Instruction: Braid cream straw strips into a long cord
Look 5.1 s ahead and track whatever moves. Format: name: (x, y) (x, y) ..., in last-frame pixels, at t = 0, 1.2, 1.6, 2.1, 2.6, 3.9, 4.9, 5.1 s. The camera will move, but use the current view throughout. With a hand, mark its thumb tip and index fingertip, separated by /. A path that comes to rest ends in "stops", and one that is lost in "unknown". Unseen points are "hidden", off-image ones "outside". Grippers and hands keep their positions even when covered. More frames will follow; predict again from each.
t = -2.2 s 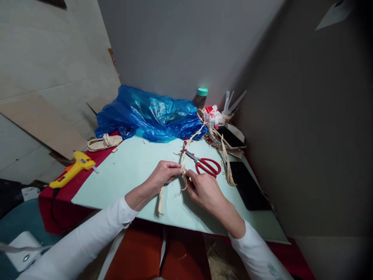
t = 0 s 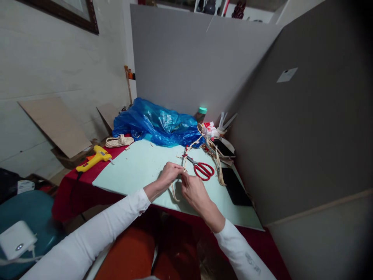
right hand: (186, 181)/(182, 178) (183, 170)/(181, 176) stops

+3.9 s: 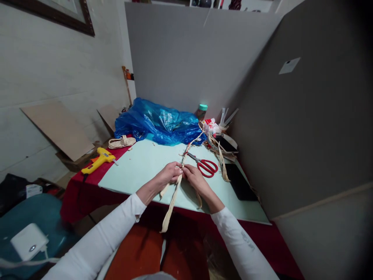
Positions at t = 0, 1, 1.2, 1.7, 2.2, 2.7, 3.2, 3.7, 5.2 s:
left hand: (184, 172)/(184, 171) (188, 168)/(187, 171) (189, 171)/(187, 172) (185, 173)/(185, 173) (183, 174)/(184, 172) (186, 176)/(185, 179) (184, 167)/(183, 168) (182, 173)/(181, 171) (188, 174)/(187, 174)

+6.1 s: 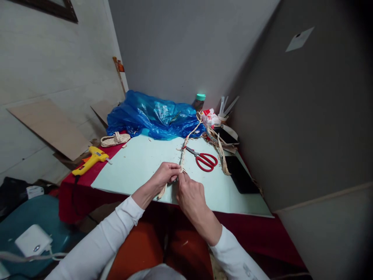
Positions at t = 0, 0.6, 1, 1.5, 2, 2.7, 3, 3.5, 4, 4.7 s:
right hand: (183, 185)/(179, 179) (183, 170)/(181, 173) (183, 173)/(180, 172) (182, 170)/(183, 174) (182, 171)/(184, 174) (187, 168)/(189, 170) (187, 168)/(188, 169) (185, 169)/(185, 170) (183, 172)/(184, 175) (180, 181)/(176, 178)

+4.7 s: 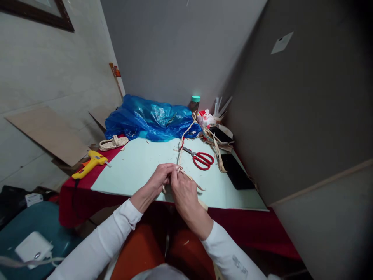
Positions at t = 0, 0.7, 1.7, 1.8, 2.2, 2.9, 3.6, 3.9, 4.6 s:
red-handled scissors: (196, 156) (196, 156) (195, 155) (195, 155) (191, 168) (185, 168) (186, 172) stops
left hand: (179, 171)/(180, 170) (178, 168)/(177, 168) (176, 169)/(177, 169) (176, 169)/(178, 169) (176, 166)/(176, 163) (178, 164)/(177, 164) (180, 166)/(178, 167) stops
right hand: (177, 180)/(174, 178) (178, 167)/(179, 174) (198, 158)/(200, 156) (199, 158)/(201, 158) (193, 177)/(193, 163) (185, 175)/(184, 166) (186, 177)/(186, 175) stops

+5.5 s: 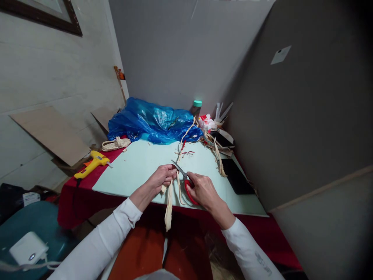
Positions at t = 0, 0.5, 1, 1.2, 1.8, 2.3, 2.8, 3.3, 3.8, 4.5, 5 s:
cream braided straw cord with loose strips: (178, 157) (178, 158) (179, 158) (181, 159) (183, 160) (183, 160) (183, 162) (180, 162) (180, 162) (183, 162) (185, 161)
red-handled scissors: (187, 179) (203, 160) (206, 162) stops
left hand: (180, 172)/(178, 173) (180, 172)/(181, 173) (178, 174)/(178, 170) (176, 173)/(179, 173) (184, 186)/(187, 188) (185, 172)/(183, 173) (184, 179)/(182, 181) (181, 174)/(180, 178) (181, 177)/(181, 181) (181, 184)/(185, 186) (184, 176)/(185, 174)
right hand: (190, 182)/(188, 181) (206, 165)/(206, 164) (177, 168)/(181, 178) (178, 169)/(181, 179) (182, 170)/(178, 173) (183, 173)/(180, 175) (189, 179)/(189, 183) (184, 192)/(177, 184) (179, 174)/(179, 184) (183, 174)/(177, 176) (187, 173)/(181, 176)

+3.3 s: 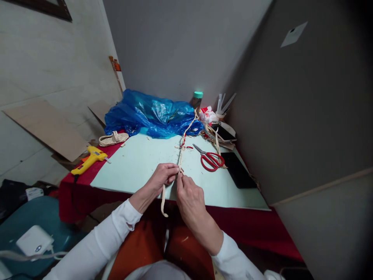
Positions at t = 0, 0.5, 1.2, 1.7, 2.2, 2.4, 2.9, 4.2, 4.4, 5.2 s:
red-handled scissors: (207, 157) (207, 157) (207, 157) (207, 157) (207, 157) (207, 157) (207, 157) (196, 170) (199, 176) (196, 177)
left hand: (181, 170)/(180, 174) (182, 173)/(181, 177) (181, 180)/(185, 181) (185, 172)/(186, 169) (186, 172)/(184, 174) (186, 172)/(184, 176) (183, 172)/(186, 174) (179, 163)/(182, 166) (182, 165)/(183, 167) (186, 169)/(187, 170)
right hand: (184, 187)/(177, 180) (179, 170)/(180, 179) (184, 170)/(177, 171) (187, 168)/(182, 172) (185, 173)/(182, 174) (188, 174)/(187, 181) (184, 183)/(178, 180) (199, 183)/(196, 165) (201, 189)/(199, 171) (198, 184)/(198, 171)

